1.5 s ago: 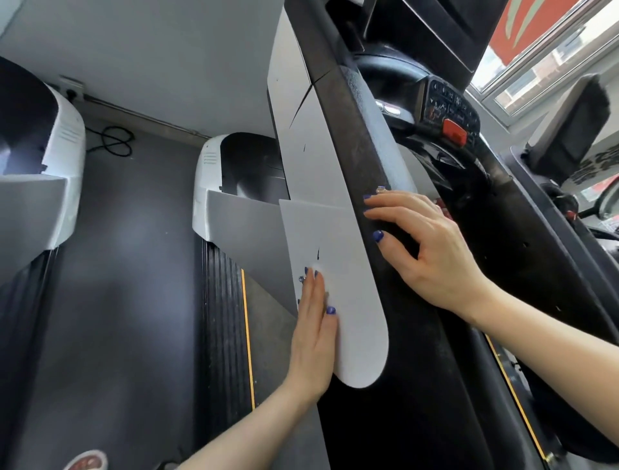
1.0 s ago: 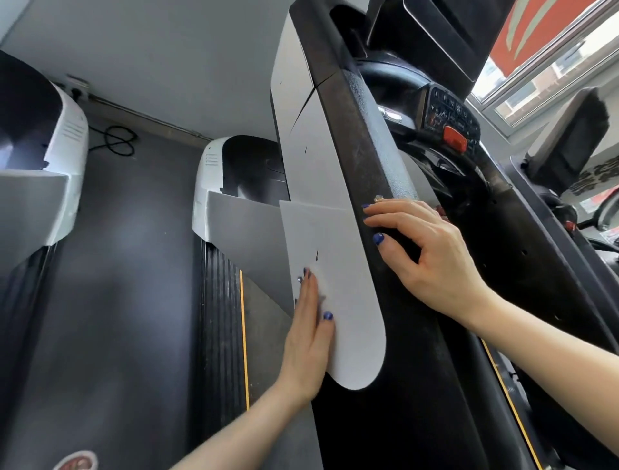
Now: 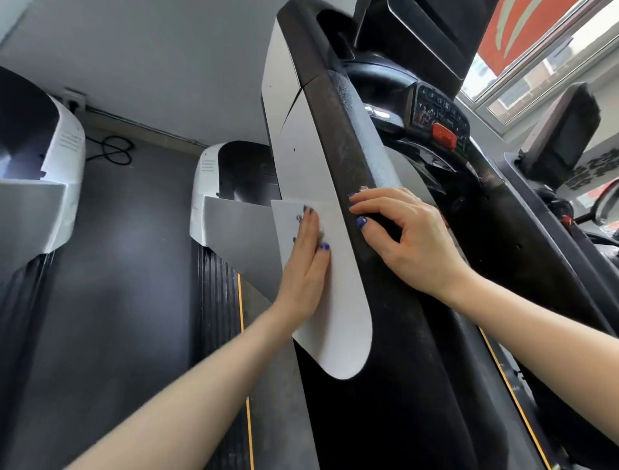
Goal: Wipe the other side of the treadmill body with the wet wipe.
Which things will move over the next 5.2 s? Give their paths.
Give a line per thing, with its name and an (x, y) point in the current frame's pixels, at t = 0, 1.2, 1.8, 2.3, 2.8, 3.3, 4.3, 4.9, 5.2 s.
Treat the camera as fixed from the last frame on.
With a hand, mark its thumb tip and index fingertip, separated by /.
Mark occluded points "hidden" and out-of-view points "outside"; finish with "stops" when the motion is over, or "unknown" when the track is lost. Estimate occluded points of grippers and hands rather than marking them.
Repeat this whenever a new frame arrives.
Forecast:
white wet wipe: (313, 223) (366, 280) (384, 239) (378, 208) (377, 200) (318, 216) (291, 180) (299, 165) (316, 182)
left hand: (324, 244)/(308, 211) (373, 321)/(367, 269) (380, 271)/(393, 225) (374, 241)/(383, 200) (373, 226)/(384, 186) (332, 245)/(319, 209) (302, 190)/(289, 168) (313, 181)/(298, 156) (323, 203)/(313, 170)
right hand: (365, 218)/(354, 209) (399, 209)/(377, 196) (429, 205)/(412, 187) (419, 193)/(402, 170) (390, 147)/(372, 127) (372, 141)/(355, 122) (350, 137)/(338, 125) stops

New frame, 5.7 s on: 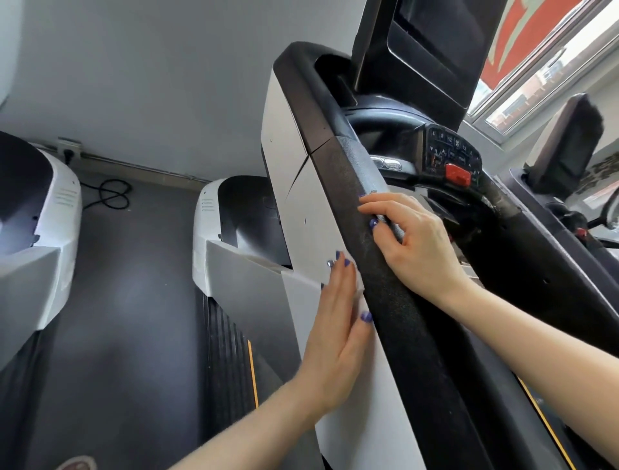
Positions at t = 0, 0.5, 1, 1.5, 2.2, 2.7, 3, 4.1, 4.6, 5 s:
white wet wipe: (350, 273) (349, 243) (371, 273) (363, 228) (380, 247) (370, 226) (354, 221) (304, 187) (300, 197) (297, 220)
left hand: (367, 308)/(346, 259) (362, 270)/(345, 229) (369, 300)/(369, 256) (366, 254)/(370, 218) (367, 277)/(383, 237) (361, 252)/(372, 214) (347, 251)/(353, 214) (317, 205)/(301, 180) (309, 215)/(295, 189) (307, 237)/(294, 212)
right hand: (379, 222)/(361, 212) (388, 221)/(366, 206) (396, 221)/(371, 205) (403, 218)/(379, 199) (399, 211)/(378, 194) (388, 168)/(369, 156) (376, 161)/(358, 148) (359, 163)/(347, 155) stops

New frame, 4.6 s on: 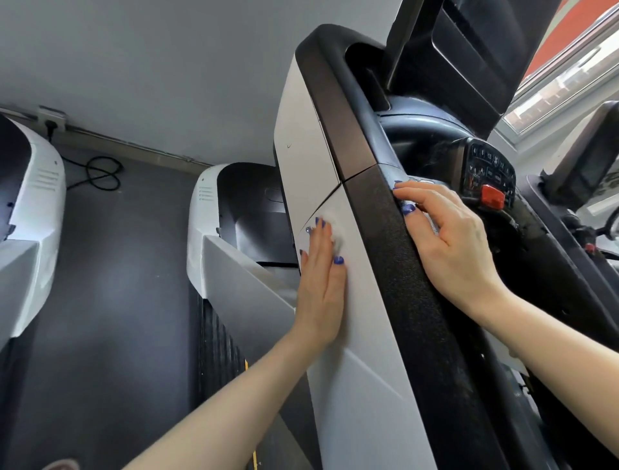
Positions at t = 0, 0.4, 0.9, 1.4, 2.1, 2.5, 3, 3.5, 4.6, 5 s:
white wet wipe: (327, 233) (322, 260) (300, 245) (372, 225) (376, 177) (359, 162) (347, 133) (318, 161) (296, 188) (294, 170)
left hand: (337, 256)/(322, 221) (333, 283)/(318, 248) (311, 258)/(295, 232) (379, 265)/(367, 218) (375, 207)/(376, 169) (357, 187)/(360, 154) (344, 157)/(347, 127) (328, 188)/(322, 148) (308, 205)/(293, 184) (306, 185)/(290, 166)
right hand: (411, 209)/(393, 193) (410, 208)/(394, 194) (411, 207)/(393, 194) (418, 206)/(401, 193) (404, 156)/(390, 142) (380, 117)/(366, 105) (372, 108)/(362, 100) (361, 112)/(353, 104) (346, 120)/(338, 111) (345, 122)/(336, 112)

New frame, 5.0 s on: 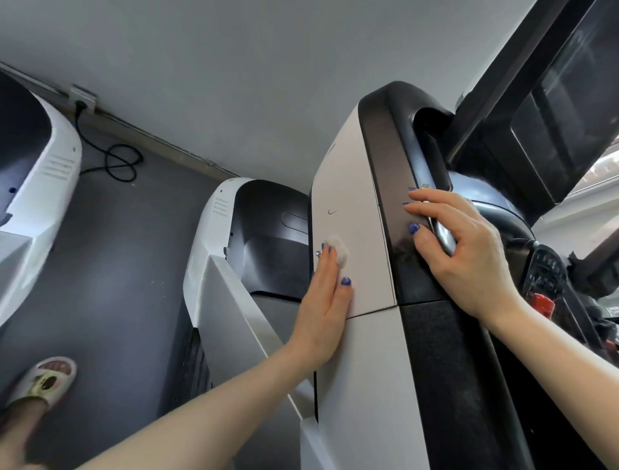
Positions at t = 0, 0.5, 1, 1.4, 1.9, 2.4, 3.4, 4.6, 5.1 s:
white wet wipe: (335, 253) (333, 227) (333, 215) (342, 204) (365, 215) (399, 241) (391, 188) (375, 178) (356, 194)
left hand: (346, 278)/(330, 244) (345, 249)/(329, 220) (342, 232)/(329, 207) (351, 226)/(338, 197) (374, 245)/(362, 207) (392, 274)/(396, 235) (374, 211)/(391, 183) (372, 211)/(367, 176) (361, 228)/(352, 192)
right hand: (417, 227)/(406, 209) (417, 228)/(404, 210) (415, 228)/(404, 209) (416, 228)/(405, 209) (417, 225)/(407, 208) (432, 219)/(424, 203) (429, 184)/(410, 167) (401, 129)/(389, 121) (396, 133)/(386, 126)

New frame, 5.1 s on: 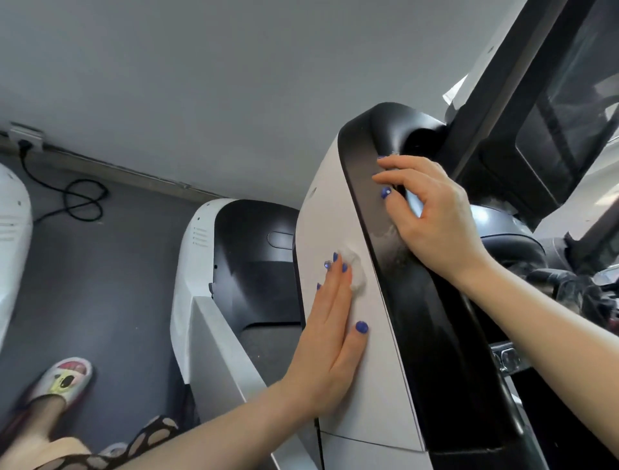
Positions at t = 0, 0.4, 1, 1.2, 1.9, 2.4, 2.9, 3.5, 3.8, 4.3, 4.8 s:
white wet wipe: (350, 268) (336, 257) (309, 237) (320, 243) (374, 230) (390, 178) (367, 190) (320, 177) (358, 155) (365, 153) (364, 133)
left hand: (362, 316)/(346, 264) (347, 295)/(329, 251) (323, 254)/(303, 227) (335, 269)/(315, 234) (370, 273)/(369, 224) (381, 212)/(384, 174) (356, 221)/(358, 189) (331, 205)/(316, 171) (350, 177)/(353, 152) (350, 171)/(364, 152) (346, 145)/(358, 132)
right hand: (392, 190)/(378, 180) (392, 189)/(375, 182) (389, 191)/(374, 183) (389, 192)/(374, 184) (403, 182)/(388, 173) (407, 145)/(393, 136) (374, 120)/(360, 117) (378, 120)/(368, 112) (399, 108)/(393, 102) (395, 105)/(385, 102) (387, 89)/(376, 87)

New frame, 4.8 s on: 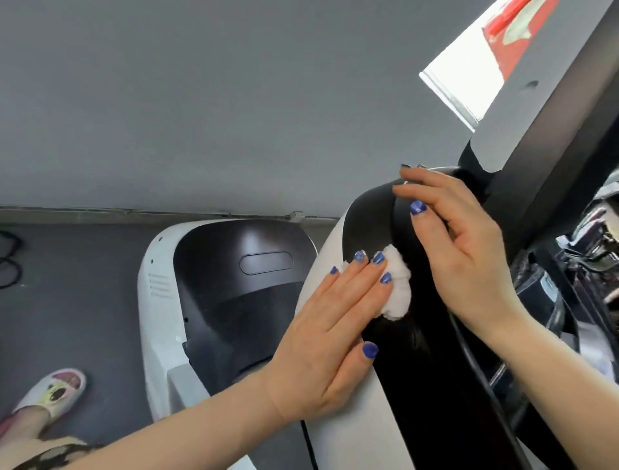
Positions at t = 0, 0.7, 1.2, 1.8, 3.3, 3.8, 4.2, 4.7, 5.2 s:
white wet wipe: (391, 282) (319, 282) (374, 237) (416, 196) (419, 175) (487, 122) (498, 107) (573, 142) (584, 156)
left hand: (370, 319)/(377, 266) (324, 327)/(317, 269) (355, 262)/(367, 227) (412, 200)/(429, 199) (396, 171)/(421, 164) (457, 126)/(464, 116) (446, 111)/(462, 107) (493, 91)/(566, 47) (518, 95)/(589, 53)
right hand: (419, 204)/(395, 188) (384, 185)/(364, 174) (419, 185)/(397, 172) (461, 214)/(447, 196) (463, 189)/(455, 173) (480, 122)/(511, 105) (515, 113)/(523, 79) (519, 148)/(518, 151) (533, 165)/(530, 153)

